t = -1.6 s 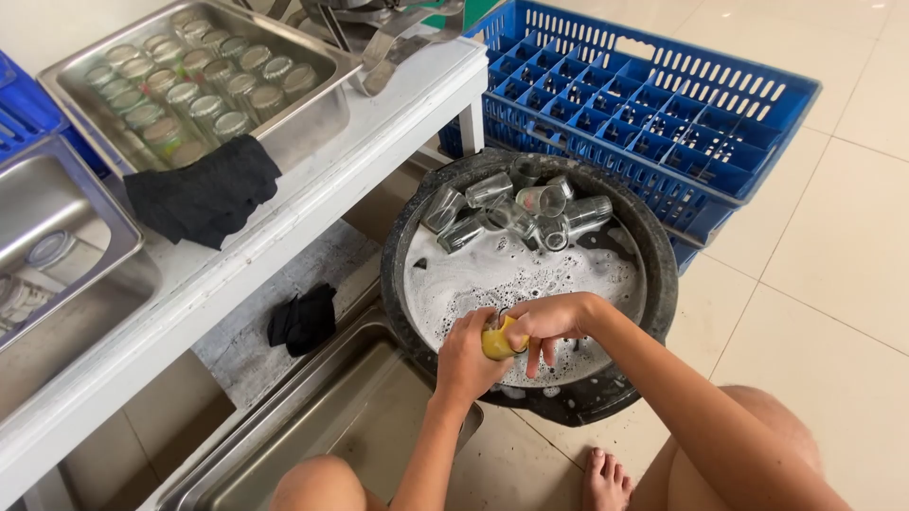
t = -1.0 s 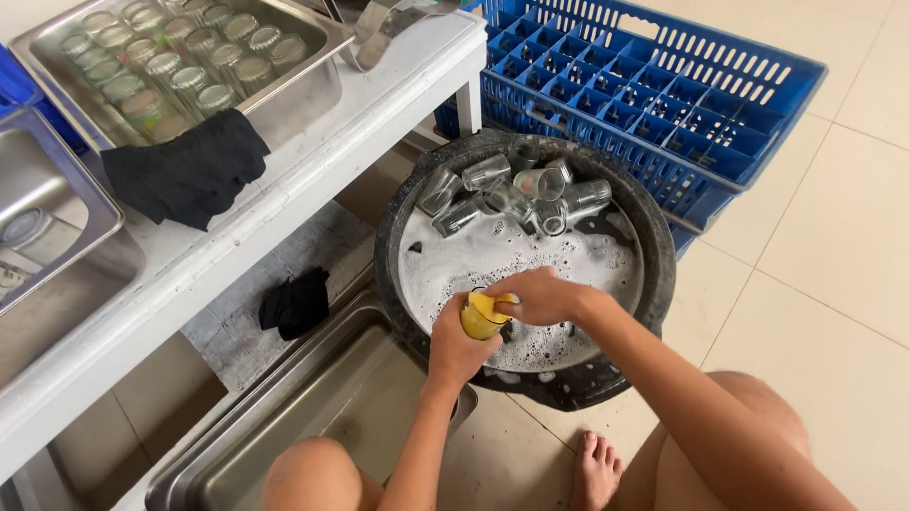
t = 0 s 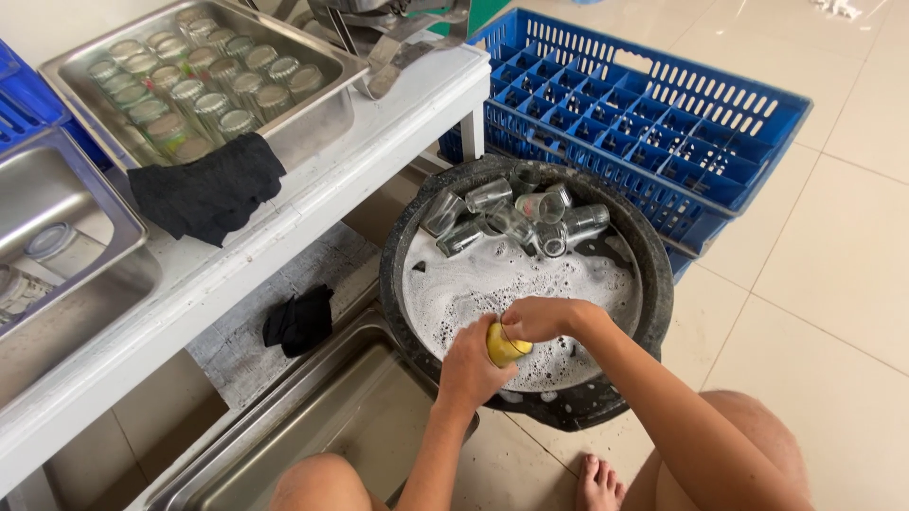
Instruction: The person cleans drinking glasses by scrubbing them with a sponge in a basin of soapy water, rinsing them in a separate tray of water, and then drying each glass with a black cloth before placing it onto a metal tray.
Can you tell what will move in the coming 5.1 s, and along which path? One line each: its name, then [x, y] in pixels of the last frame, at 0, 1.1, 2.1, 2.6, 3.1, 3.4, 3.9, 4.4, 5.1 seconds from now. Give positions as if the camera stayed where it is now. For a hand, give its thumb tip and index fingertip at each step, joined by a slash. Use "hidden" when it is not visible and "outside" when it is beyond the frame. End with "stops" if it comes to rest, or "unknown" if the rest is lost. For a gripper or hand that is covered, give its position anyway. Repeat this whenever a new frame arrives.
clear drinking glass: [503, 348] [469, 318] [351, 365] [274, 496] outside outside outside outside outside
yellow sponge: [506, 343] [515, 301] [542, 315] stops
left hand: [513, 365]/[501, 323] [502, 319]/[464, 302] [382, 371]/[340, 343] [275, 470]/[248, 482] outside/[267, 510] [316, 510]/outside [297, 504]/outside [276, 508]/outside outside/[297, 503]
right hand: [500, 332]/[497, 343] [500, 280]/[510, 265] [405, 342]/[410, 326] [366, 428]/[370, 429] [376, 448]/[384, 450] [394, 457]/[398, 461] [352, 496]/[370, 482] [334, 463]/[336, 469] [294, 501]/[297, 508]

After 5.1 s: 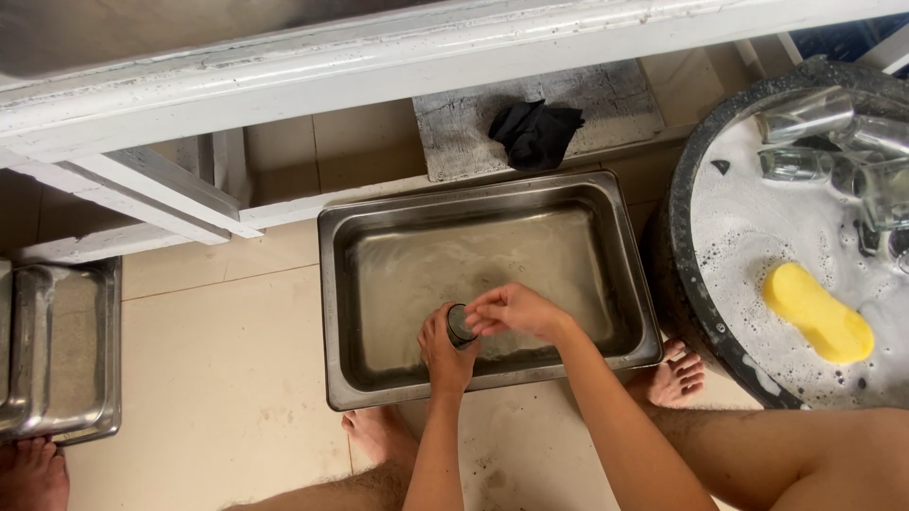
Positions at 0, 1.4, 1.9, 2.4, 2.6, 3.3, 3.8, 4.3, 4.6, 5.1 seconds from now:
clear drinking glass: [459, 325] [457, 335] [462, 339] [452, 322] [460, 328] [433, 328] [451, 333] [448, 329] [445, 331] [453, 332]
left hand: [475, 337]/[453, 304] [455, 310]/[428, 327] [464, 306]/[431, 328] [462, 295]/[435, 311] [463, 291]/[441, 319] [458, 315]/[424, 309] [465, 346]/[440, 317] [466, 340]/[432, 319] [462, 344]/[430, 319] [456, 339]/[471, 316]
right hand: [475, 309]/[468, 314] [530, 323]/[531, 321] [469, 315]/[467, 324] [529, 326]/[536, 318] [491, 324]/[487, 329] [526, 333]/[531, 328] [471, 291]/[463, 303] [506, 320]/[508, 324] [519, 291]/[514, 290] [539, 313]/[538, 316]

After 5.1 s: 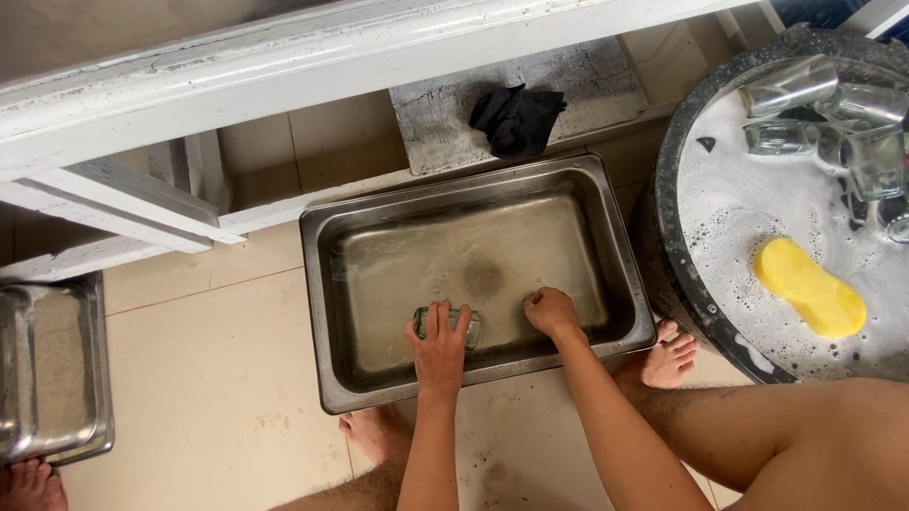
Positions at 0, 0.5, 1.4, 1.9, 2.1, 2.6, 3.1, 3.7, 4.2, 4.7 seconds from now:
clear drinking glass: [446, 326] [458, 335] [446, 332] [435, 333] [443, 331] [431, 330] [431, 320] [433, 325] [429, 334] [427, 333]
left hand: [449, 333]/[462, 310] [467, 352]/[452, 317] [449, 310]/[427, 324] [434, 306]/[408, 327] [444, 299]/[417, 328] [420, 309]/[427, 319] [431, 316]/[422, 318] [411, 302]/[404, 332] [408, 316]/[419, 337] [402, 316]/[416, 337]
right hand: [532, 302]/[531, 305] [483, 330]/[483, 333] [481, 327]/[475, 331] [520, 304]/[519, 309] [503, 316]/[499, 320] [511, 283]/[510, 284] [515, 318]/[517, 319] [527, 315]/[526, 316] [494, 312]/[493, 317] [508, 278]/[495, 285]

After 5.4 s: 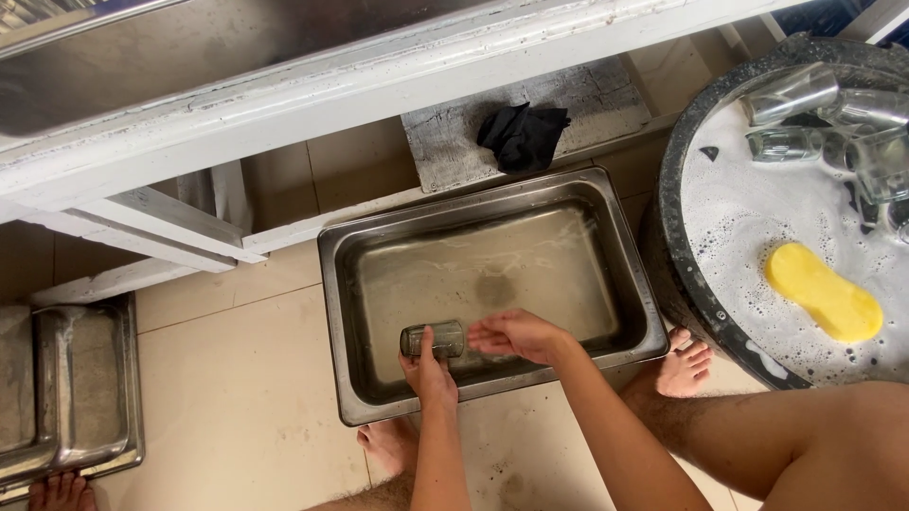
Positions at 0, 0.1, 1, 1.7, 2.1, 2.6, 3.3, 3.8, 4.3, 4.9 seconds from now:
clear drinking glass: [433, 339] [434, 338] [414, 337] [447, 346] [448, 352] [454, 347] stops
left hand: [429, 323]/[405, 333] [424, 320]/[405, 343] [435, 309]/[394, 331] [427, 331]/[438, 336] [426, 338]/[445, 342] [430, 335]/[454, 338] [432, 335]/[444, 341] [438, 332]/[434, 359] [432, 334]/[447, 338] [435, 335]/[439, 350]
right hand: [483, 321]/[470, 330] [475, 302]/[463, 310] [530, 323]/[529, 324] [528, 324]/[527, 327] [504, 325]/[502, 333] [507, 290]/[502, 294] [508, 300]/[504, 303] [492, 333]/[482, 339] [536, 334]/[534, 335] [526, 310]/[522, 307]

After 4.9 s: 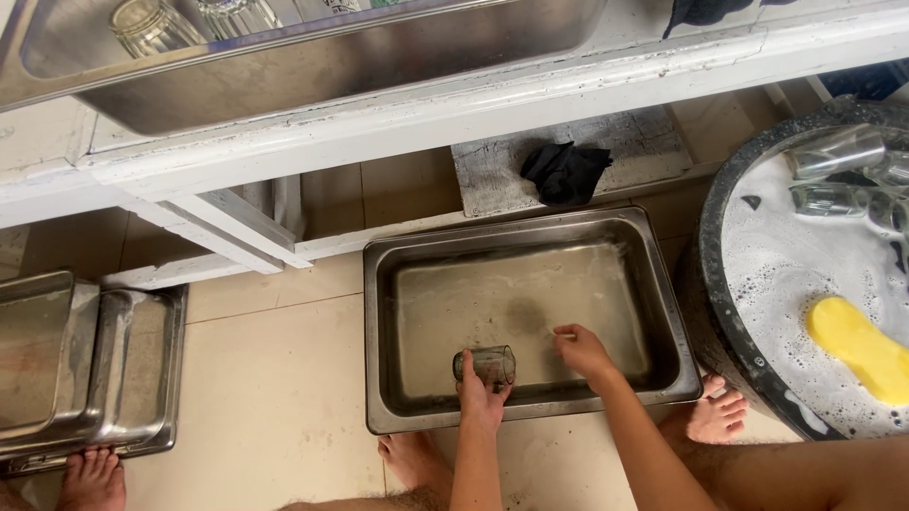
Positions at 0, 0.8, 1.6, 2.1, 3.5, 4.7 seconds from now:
clear drinking glass: [486, 366] [482, 368] [473, 364] [460, 362] [480, 361] [484, 362]
left hand: [467, 350]/[468, 368] [463, 351]/[465, 367] [466, 352]/[443, 359] [441, 355]/[441, 349] [460, 348]/[455, 378] [468, 348]/[457, 371]
right hand: [557, 336]/[553, 334] [560, 339]/[556, 342] [569, 338]/[567, 343] [589, 338]/[621, 330] [542, 312]/[532, 312] [524, 345]/[515, 344]

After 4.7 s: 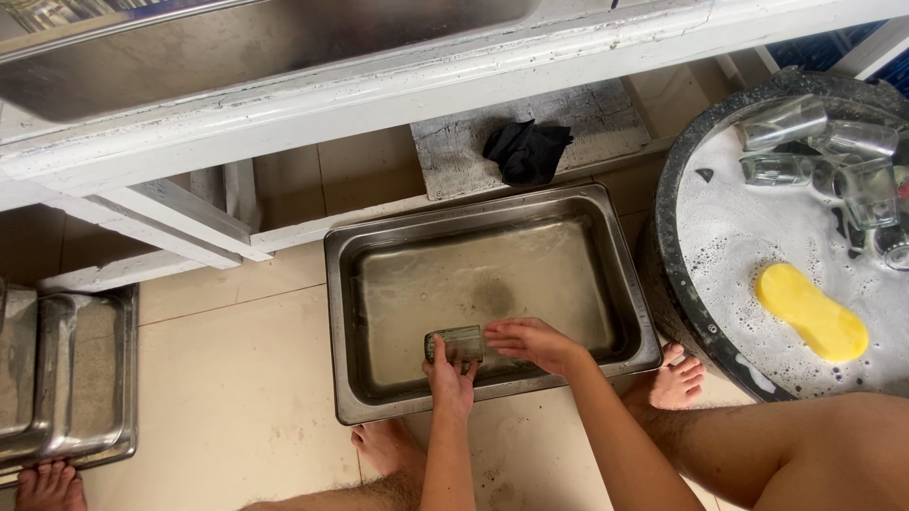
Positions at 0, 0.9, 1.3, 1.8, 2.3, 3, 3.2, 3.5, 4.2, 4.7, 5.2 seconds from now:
clear drinking glass: [454, 345] [457, 343] [454, 345] [465, 346] [481, 276] [444, 173] [462, 169] [454, 253] [471, 293] stops
small black cloth: [527, 150] [527, 150] [527, 150] [527, 150] [527, 150] [527, 150] [527, 150] [527, 150] [527, 150] [527, 150] [437, 265]
left hand: [438, 332]/[429, 356] [435, 329]/[430, 359] [439, 333]/[430, 355] [456, 323]/[430, 339] [502, 277]/[460, 251] [474, 184]/[418, 123] [489, 191]/[443, 120] [420, 215]/[432, 228] [455, 266]/[463, 279] [455, 272]/[470, 285] [429, 290]/[463, 276]
right hand: [493, 326]/[485, 325] [521, 304]/[512, 302] [503, 347]/[503, 343] [525, 308]/[517, 309] [511, 266]/[508, 267] [559, 164]/[551, 154] [563, 169]/[564, 159] [528, 224]/[535, 218] [504, 203]/[509, 185] [509, 192]/[524, 186] [460, 225]/[458, 222]

